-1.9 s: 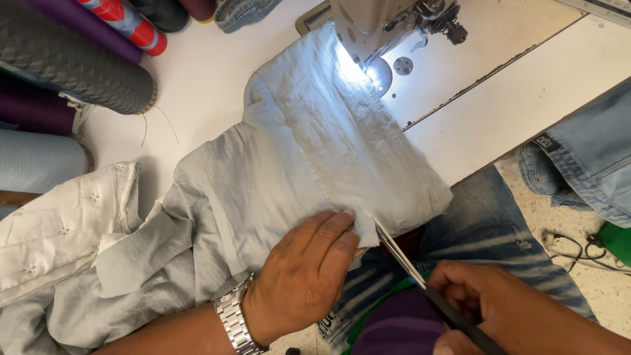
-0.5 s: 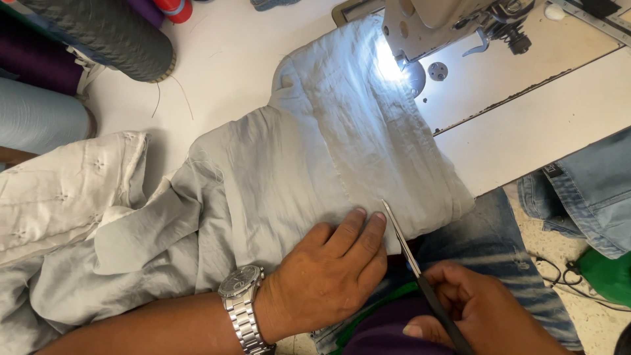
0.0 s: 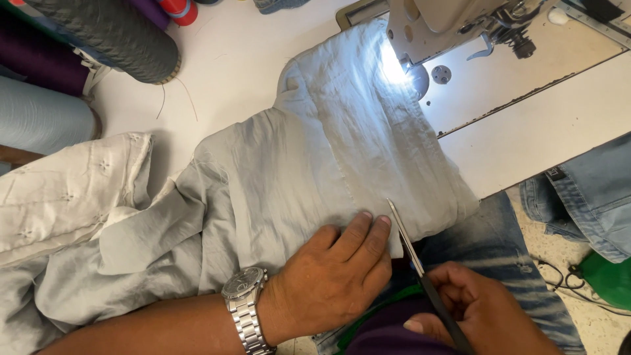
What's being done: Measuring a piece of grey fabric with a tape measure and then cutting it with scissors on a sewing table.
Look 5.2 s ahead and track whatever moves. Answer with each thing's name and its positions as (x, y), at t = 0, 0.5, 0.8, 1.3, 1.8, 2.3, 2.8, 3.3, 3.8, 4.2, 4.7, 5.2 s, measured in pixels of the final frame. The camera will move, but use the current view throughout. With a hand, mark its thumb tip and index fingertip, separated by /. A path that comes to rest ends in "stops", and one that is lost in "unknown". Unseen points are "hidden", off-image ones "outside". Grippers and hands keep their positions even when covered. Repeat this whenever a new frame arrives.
black-handled scissors: (422, 276) (420, 266) (416, 251) (413, 246) (412, 239) (414, 235) (411, 225) (412, 224) (410, 228) (410, 231) (410, 242) (406, 241)
grey fabric garment: (276, 192) (274, 193) (275, 192) (274, 194) (273, 194) (270, 194) (269, 197) (270, 222) (252, 246) (246, 284) (225, 338) outside
left hand: (382, 266)/(387, 248) (380, 267)/(385, 253) (383, 267)/(384, 258) (383, 269)/(382, 260) (384, 273)/(383, 262) (381, 280)/(386, 265) (383, 279)/(383, 270) (332, 84)/(304, 64) (305, 17)/outside outside unknown
right hand: (409, 321)/(416, 291) (408, 309)/(414, 288) (402, 301)/(408, 270) (401, 295)/(408, 267) (399, 288)/(411, 264) (401, 287)/(414, 260) (398, 274)/(411, 252) (396, 268)/(418, 257) (401, 291)/(407, 242) (403, 290)/(403, 213) (397, 300)/(408, 240) (393, 292)/(401, 246)

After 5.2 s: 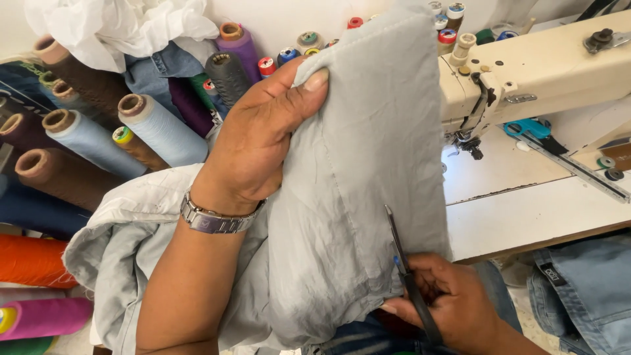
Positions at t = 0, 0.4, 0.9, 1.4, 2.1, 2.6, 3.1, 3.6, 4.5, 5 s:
black-handled scissors: (404, 269) (397, 282) (398, 267) (395, 262) (399, 261) (400, 255) (401, 247) (402, 241) stops
grey fabric garment: (301, 242) (304, 248) (300, 252) (296, 253) (297, 256) (296, 258) (297, 258) (302, 255) (309, 257) (309, 259)
left hand: (322, 79)/(356, 57) (315, 77)/(344, 51) (320, 85)/(356, 63) (313, 81)/(351, 64) (320, 85)/(357, 63) (325, 99)/(364, 83) (333, 102)/(371, 90) (339, 111)/(379, 101) (354, 121)/(384, 136) (350, 123)/(388, 119)
right hand: (390, 307)/(400, 273) (387, 330)/(389, 278) (382, 322)/(393, 255) (380, 310)/(393, 261) (384, 300)/(397, 262) (384, 295)/(398, 259) (386, 290)/(401, 252) (385, 284)/(399, 244) (387, 291)/(396, 234) (388, 286)/(399, 237)

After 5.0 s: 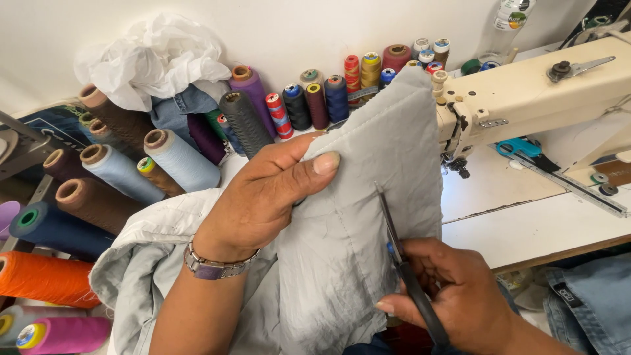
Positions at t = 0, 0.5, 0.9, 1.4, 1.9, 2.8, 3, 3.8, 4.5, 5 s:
black-handled scissors: (398, 256) (401, 254) (407, 257) (408, 258) (406, 251) (400, 241) (402, 243) (397, 223) (401, 232) (407, 228)
left hand: (331, 156)/(367, 150) (336, 164)/(372, 160) (337, 158)/(367, 161) (335, 169)/(358, 183) (343, 175)/(356, 194) (358, 195)/(376, 201) (361, 194)/(371, 207) (375, 207)/(389, 211) (376, 195)/(377, 213) (376, 195)/(364, 215)
right hand: (385, 303)/(395, 256) (387, 301)/(398, 254) (391, 307)/(399, 263) (393, 303)/(402, 267) (391, 297)/(403, 264) (383, 308)/(399, 253) (385, 296)/(402, 263) (380, 283)/(405, 256) (384, 302)/(399, 249) (391, 287)/(409, 248)

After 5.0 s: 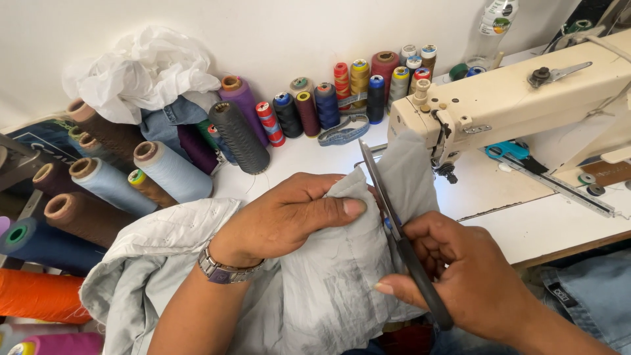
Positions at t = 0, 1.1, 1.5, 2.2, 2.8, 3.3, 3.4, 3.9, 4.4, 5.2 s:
black-handled scissors: (396, 233) (394, 228) (404, 209) (511, 229) (506, 210) stops
grey fabric garment: (299, 281) (299, 279) (307, 276) (311, 265) (292, 305) (242, 346) outside (270, 337) (256, 330) outside
grey fabric strip: (409, 177) (409, 177) (409, 177) (409, 177) (373, 245) outside outside outside outside outside
left hand: (359, 202)/(349, 222) (352, 194)/(379, 202) (374, 192)/(381, 204) (336, 168)/(355, 150) (321, 235)/(322, 209) outside/(362, 311) outside outside outside outside
right hand: (382, 292)/(398, 253) (385, 285)/(401, 242) (375, 258)/(393, 215) (532, 255)/(530, 212) (408, 302)/(401, 276) unknown

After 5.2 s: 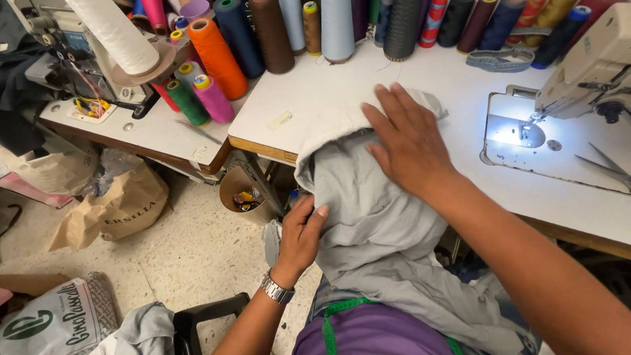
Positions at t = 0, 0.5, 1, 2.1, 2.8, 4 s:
grey fabric garment: (380, 217) (386, 214) (434, 191) (435, 151) (426, 171) (444, 112)
left hand: (321, 205)/(329, 209) (330, 115)/(320, 97) (94, 92)/(89, 72) (460, 136)/(465, 114) (435, 138)/(446, 116) (465, 178)/(467, 145)
right hand: (367, 139)/(360, 108) (495, 85)/(479, 68) outside (499, 208)/(527, 185) (508, 193)/(499, 177) (518, 223)/(530, 194)

